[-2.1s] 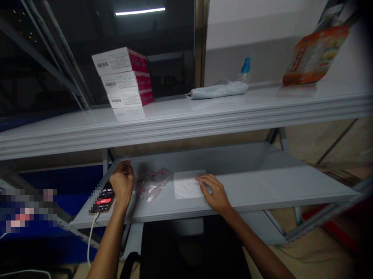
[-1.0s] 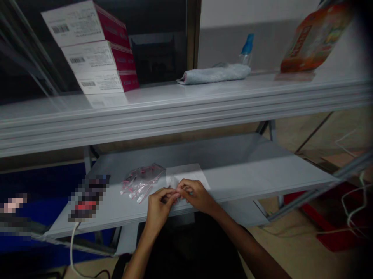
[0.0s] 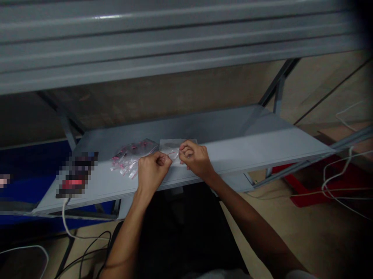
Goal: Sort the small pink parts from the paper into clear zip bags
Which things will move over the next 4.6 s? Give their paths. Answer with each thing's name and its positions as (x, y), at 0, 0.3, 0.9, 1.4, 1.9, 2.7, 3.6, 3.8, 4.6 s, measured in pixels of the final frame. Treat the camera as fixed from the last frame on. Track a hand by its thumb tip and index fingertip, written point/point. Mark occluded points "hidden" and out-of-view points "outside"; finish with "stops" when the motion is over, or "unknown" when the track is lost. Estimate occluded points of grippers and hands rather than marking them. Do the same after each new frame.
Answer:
small clear zip bag: (173, 154) (168, 145) (166, 140) (168, 137) (168, 138) (171, 138) (171, 137) (171, 135) (206, 134)
left hand: (169, 159)/(171, 162) (165, 147)/(158, 136) (162, 143)/(158, 137) (161, 138)/(162, 133) (159, 137)/(161, 135) (164, 142)/(164, 141) (166, 149)/(163, 141) (171, 158)/(172, 156) (170, 165)/(173, 166)
right hand: (180, 154)/(180, 152) (177, 141)/(176, 139) (174, 141)/(175, 146) (175, 145)/(176, 146) (175, 147)/(176, 144) (176, 144)/(176, 147) (175, 145)/(175, 149) (176, 144)/(176, 149) (211, 142)/(209, 139)

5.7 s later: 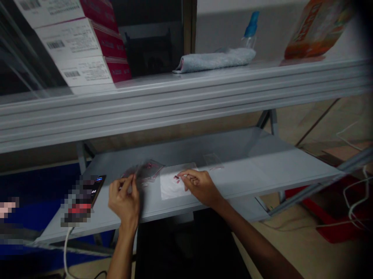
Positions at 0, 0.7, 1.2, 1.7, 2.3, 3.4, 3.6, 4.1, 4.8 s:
small clear zip bag: (140, 177) (151, 188) (170, 194) (172, 199) (172, 204) (170, 176) (167, 172) stops
left hand: (135, 179)/(134, 176) (149, 188)/(148, 184) (168, 204)/(170, 199) (171, 202)/(174, 202) (168, 203)/(172, 209) (166, 191)/(161, 178) (162, 182)/(158, 176) (162, 180)/(158, 173) (159, 180)/(157, 173)
right hand: (182, 178)/(177, 179) (170, 190)/(173, 185) (169, 204)/(167, 213) (171, 209)/(174, 212) (172, 205)/(177, 217) (183, 179)/(178, 178) (180, 171)/(176, 174) (177, 175)/(178, 169) (178, 180)/(177, 170)

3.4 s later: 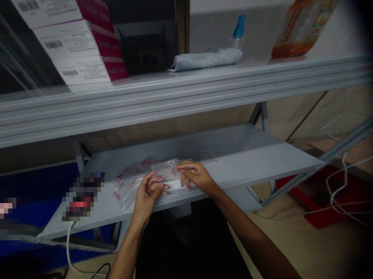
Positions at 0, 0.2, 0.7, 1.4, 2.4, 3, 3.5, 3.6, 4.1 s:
small clear zip bag: (167, 170) (164, 167) (165, 167) (164, 167) (165, 166) (166, 164) stops
left hand: (164, 184)/(159, 173) (160, 177)/(156, 172) (159, 175)/(156, 169) (157, 175)/(155, 169) (162, 179)/(160, 170) (161, 180)/(162, 171) (165, 183)/(165, 168) stops
right hand: (179, 172)/(175, 172) (176, 166)/(173, 169) (174, 170)/(175, 164) (175, 175)/(174, 165) (174, 172)/(173, 168) stops

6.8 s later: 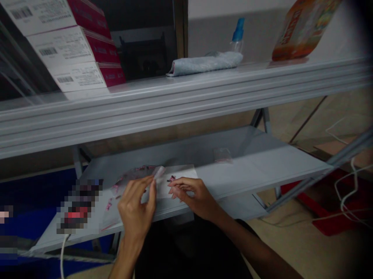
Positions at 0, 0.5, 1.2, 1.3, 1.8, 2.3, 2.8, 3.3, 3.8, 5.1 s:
small clear zip bag: (158, 174) (172, 194) (172, 211) (172, 211) (169, 202) (172, 194) (169, 178) (165, 175) (165, 173) (167, 172)
left hand: (154, 187)/(157, 180) (167, 203)/(172, 195) (171, 210)/(176, 216) (170, 210)/(176, 217) (161, 207)/(162, 215) (174, 207)/(163, 178) (165, 187)/(157, 172) (162, 183)/(150, 170) (158, 181)/(156, 174) (165, 186)/(166, 180)
right hand: (174, 189)/(170, 190) (173, 196)/(172, 200) (173, 202)/(175, 213) (173, 203)/(175, 214) (180, 198)/(178, 201) (182, 187)/(179, 196) (180, 178)/(181, 171) (177, 176)/(175, 169) (177, 177)/(175, 171) (178, 175)/(177, 174)

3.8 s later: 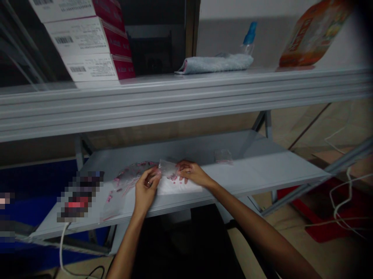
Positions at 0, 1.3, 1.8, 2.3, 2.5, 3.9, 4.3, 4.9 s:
small clear zip bag: (168, 168) (170, 167) (178, 156) (225, 156) (220, 155) (224, 155) stops
small clear zip bag: hidden hidden hidden hidden hidden (129, 192) (160, 194) (176, 206)
left hand: (160, 176)/(158, 169) (166, 181)/(167, 175) (165, 181)/(167, 174) (167, 183)/(169, 184) (165, 183)/(168, 183) (127, 187)/(117, 173) (159, 192)/(156, 192) (173, 206)/(181, 209)
right hand: (178, 174)/(177, 168) (180, 172)/(179, 171) (188, 164)/(187, 163) (236, 156)/(237, 157) (228, 157)/(226, 156) (165, 206)/(165, 197) (167, 206)/(166, 211) (175, 199)/(177, 209)

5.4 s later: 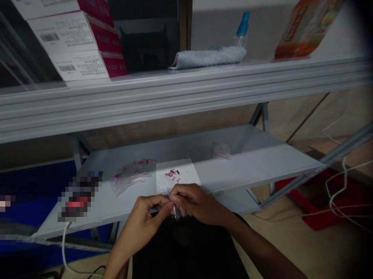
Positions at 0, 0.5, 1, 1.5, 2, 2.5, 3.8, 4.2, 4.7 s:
small clear zip bag: (175, 206) (172, 198) (173, 211) (170, 192) (167, 170) (167, 169) (169, 166) (170, 160) (171, 157)
left hand: (173, 204)/(181, 209) (163, 202)/(164, 212) (161, 204)/(161, 214) (175, 202)/(174, 182) (167, 178)/(166, 166) (161, 177)/(162, 163) (167, 168)/(162, 159) (167, 166)/(160, 155) (170, 163)/(163, 153)
right hand: (174, 197)/(176, 210) (183, 195)/(181, 197) (176, 221)/(180, 211) (178, 197)/(179, 198) (176, 177)/(172, 164) (176, 177)/(171, 164) (182, 155)/(179, 154) (180, 159)/(176, 156) (177, 164)/(175, 161)

